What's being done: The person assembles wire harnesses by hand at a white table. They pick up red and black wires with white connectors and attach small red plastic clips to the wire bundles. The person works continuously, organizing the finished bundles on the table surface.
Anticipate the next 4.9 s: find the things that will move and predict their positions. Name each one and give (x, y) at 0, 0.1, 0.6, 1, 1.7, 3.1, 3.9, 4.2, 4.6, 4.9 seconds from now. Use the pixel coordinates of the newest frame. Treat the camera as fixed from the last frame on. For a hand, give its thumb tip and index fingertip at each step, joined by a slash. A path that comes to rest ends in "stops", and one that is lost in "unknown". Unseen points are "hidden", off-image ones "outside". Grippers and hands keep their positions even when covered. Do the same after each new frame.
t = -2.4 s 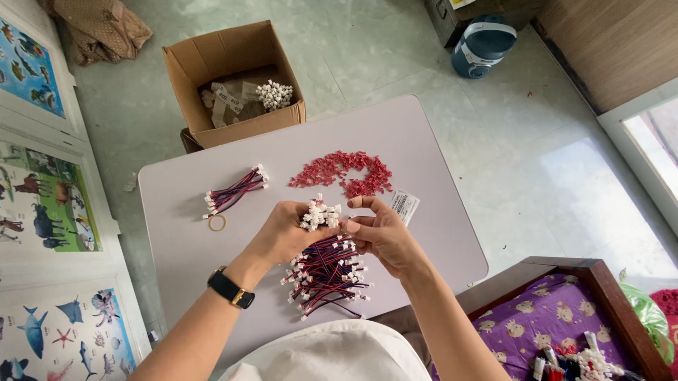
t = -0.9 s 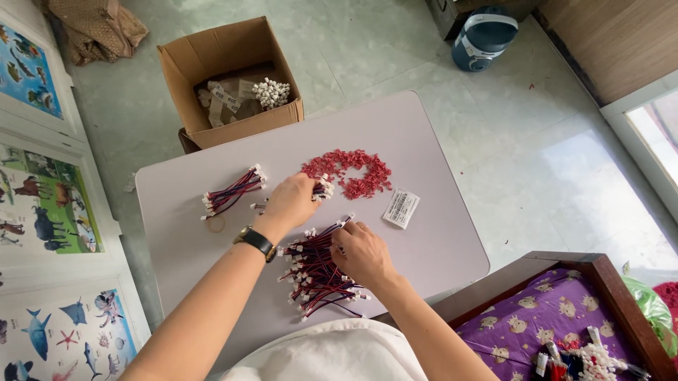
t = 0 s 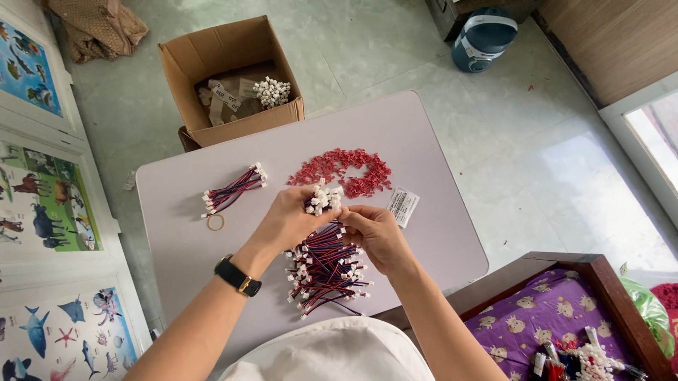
thick bundle of red and black wires with white connectors: (322, 200) (320, 202) (326, 208) (328, 210) (323, 198) (339, 190) (314, 205) (315, 212) (317, 216) (312, 207)
left hand: (344, 208)/(332, 211) (346, 214)/(332, 216) (340, 221)/(321, 230) (341, 220)/(330, 227) (345, 220)/(332, 204) (328, 199)/(326, 192) (331, 215)/(319, 222) (331, 224)/(309, 233) (333, 227)/(323, 232) (335, 225)/(318, 231)
right hand: (340, 211)/(337, 213) (341, 215)/(336, 215) (352, 217)/(348, 222) (348, 214)/(343, 216) (341, 214)/(338, 214) (370, 217)/(366, 211) (347, 211)/(344, 199) (342, 219)/(337, 221) stops

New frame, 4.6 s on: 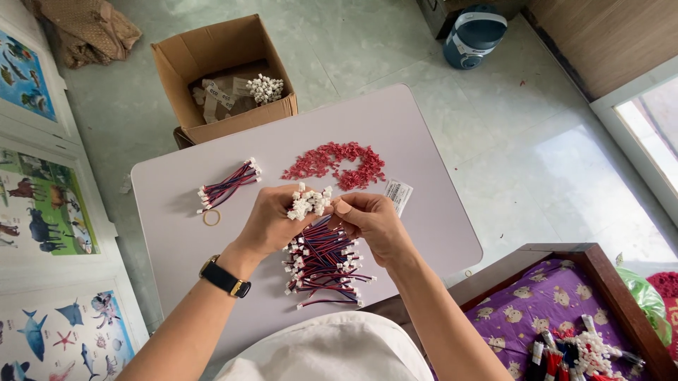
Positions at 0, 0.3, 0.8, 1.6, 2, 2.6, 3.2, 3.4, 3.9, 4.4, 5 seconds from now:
thick bundle of red and black wires with white connectors: (308, 203) (302, 195) (311, 188) (309, 182) (298, 172) (299, 179) (317, 183) (312, 187) (302, 191) (301, 198) (299, 220)
left hand: (324, 214)/(315, 219) (326, 211)/(310, 218) (336, 214)/(312, 191) (308, 197)/(302, 189) (313, 190)/(298, 189) (300, 197)/(292, 193) (336, 198)/(321, 197) (328, 198)/(313, 202) (319, 205)/(301, 214) (318, 206)/(298, 215) (319, 235)/(314, 235)
right hand: (336, 203)/(332, 206) (336, 203)/(331, 207) (335, 207)/(328, 209) (341, 270)/(344, 265) (343, 240)/(342, 236) (352, 236)/(347, 225) (338, 196)/(334, 201) (338, 196)/(340, 201) (330, 204)/(330, 202) (331, 202)/(328, 205) (313, 201)/(315, 175)

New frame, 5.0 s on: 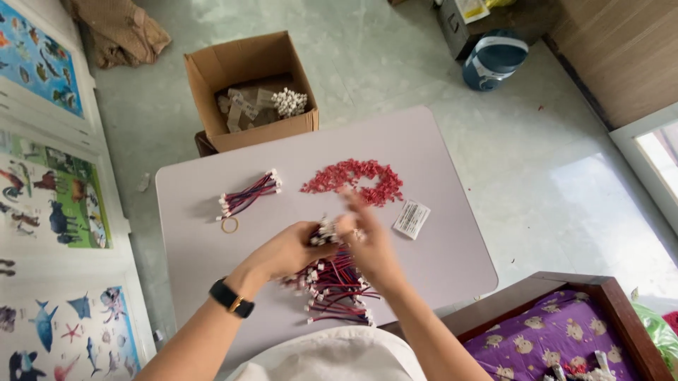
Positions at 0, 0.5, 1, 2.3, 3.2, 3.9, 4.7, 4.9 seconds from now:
thick bundle of red and black wires with white connectors: (323, 235) (264, 179) (261, 185) (242, 193) stops
small bunch of red and black wires with white connectors: hidden hidden hidden hidden (348, 217) (328, 216) (329, 215) (316, 215)
left hand: (340, 251)/(333, 250) (282, 201)/(256, 176) (266, 204)/(254, 174) (344, 243)/(339, 245) (354, 220)/(355, 218) (348, 222)/(356, 219) (350, 224)/(352, 216) (329, 211)/(327, 203)
right hand: (337, 217)/(340, 191) (431, 245)/(447, 234) (422, 254)/(434, 236) (348, 236)/(347, 242) (359, 220)/(356, 223) (359, 220)/(364, 209) (351, 217)/(349, 221) (352, 210)/(349, 214)

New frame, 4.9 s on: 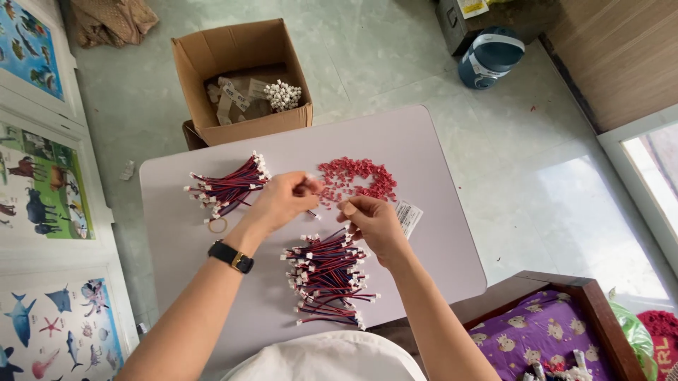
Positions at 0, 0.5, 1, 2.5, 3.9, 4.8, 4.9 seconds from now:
small bunch of red and black wires with white connectors: (305, 208) (308, 216) (304, 199) (298, 202) (337, 198) (327, 206) (325, 210)
left hand: (319, 205)/(317, 197) (308, 218)/(307, 217) (313, 207)/(311, 204) (313, 210)/(318, 207) (337, 209)/(334, 203) (348, 215)/(341, 217) (351, 215)/(345, 216)
right hand: (343, 204)/(339, 208) (324, 222)/(320, 219) (323, 239)/(326, 237) (328, 208)/(324, 210) (346, 239)/(346, 235) (349, 215)/(346, 214) (348, 214)/(345, 213)

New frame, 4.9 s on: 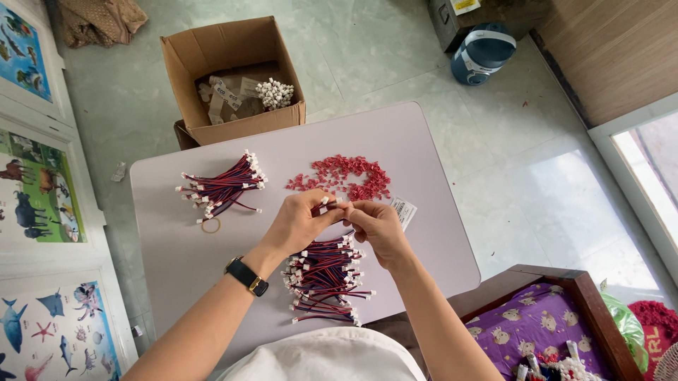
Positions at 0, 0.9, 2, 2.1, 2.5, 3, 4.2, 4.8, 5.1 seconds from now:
small bunch of red and black wires with white connectors: (322, 207) (325, 208) (329, 200) (331, 200) (333, 198) (328, 209) (331, 213) (329, 198) (299, 178)
left hand: (348, 212)/(342, 214) (341, 212)/(340, 210) (325, 206)/(326, 201) (323, 205)/(324, 200) (341, 202)/(339, 198) (345, 216)/(346, 215) (344, 212)/(344, 213) (338, 210)/(337, 216) (312, 171)/(322, 183)
right hand: (345, 211)/(342, 211) (349, 209)/(343, 211) (346, 239)/(345, 239) (344, 237)/(342, 232) (348, 205)/(343, 208) (352, 214)/(345, 214) (351, 205)/(347, 209) (349, 203)/(345, 206) (342, 244)/(341, 242)

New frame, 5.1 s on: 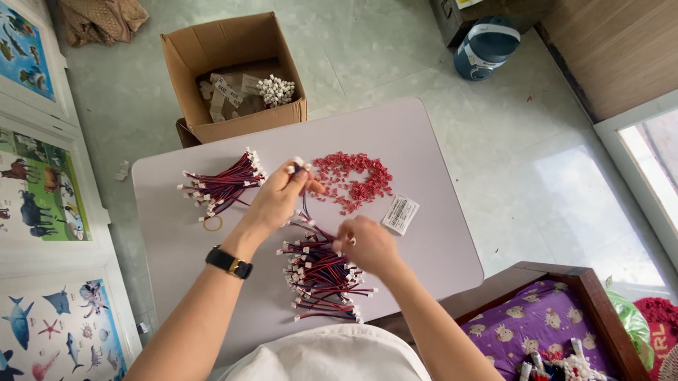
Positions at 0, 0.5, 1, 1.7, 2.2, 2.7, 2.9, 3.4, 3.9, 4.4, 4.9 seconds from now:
small bunch of red and black wires with white connectors: (298, 175) (326, 194) (327, 205) (328, 201) (323, 200) (330, 193) (326, 187) (347, 203) (334, 194) (329, 195) (330, 198)
left hand: (311, 167)/(321, 179) (318, 199)/(316, 197) (339, 209)/(341, 205) (336, 212)/(335, 208) (340, 209)/(333, 208) (345, 215)/(348, 204) (327, 196)/(326, 209) (338, 211)/(340, 203) (345, 203)/(342, 210) (340, 205)/(336, 198) (335, 204)/(340, 203)
right hand: (342, 240)/(341, 239) (342, 238)/(339, 232) (347, 206)/(342, 209) (347, 208)/(347, 211) (350, 201)/(346, 207) (346, 204)/(345, 208) (346, 229)/(347, 221) (354, 233)/(350, 226) (351, 204)/(348, 207) (351, 203)/(345, 201) (348, 203)/(351, 198)

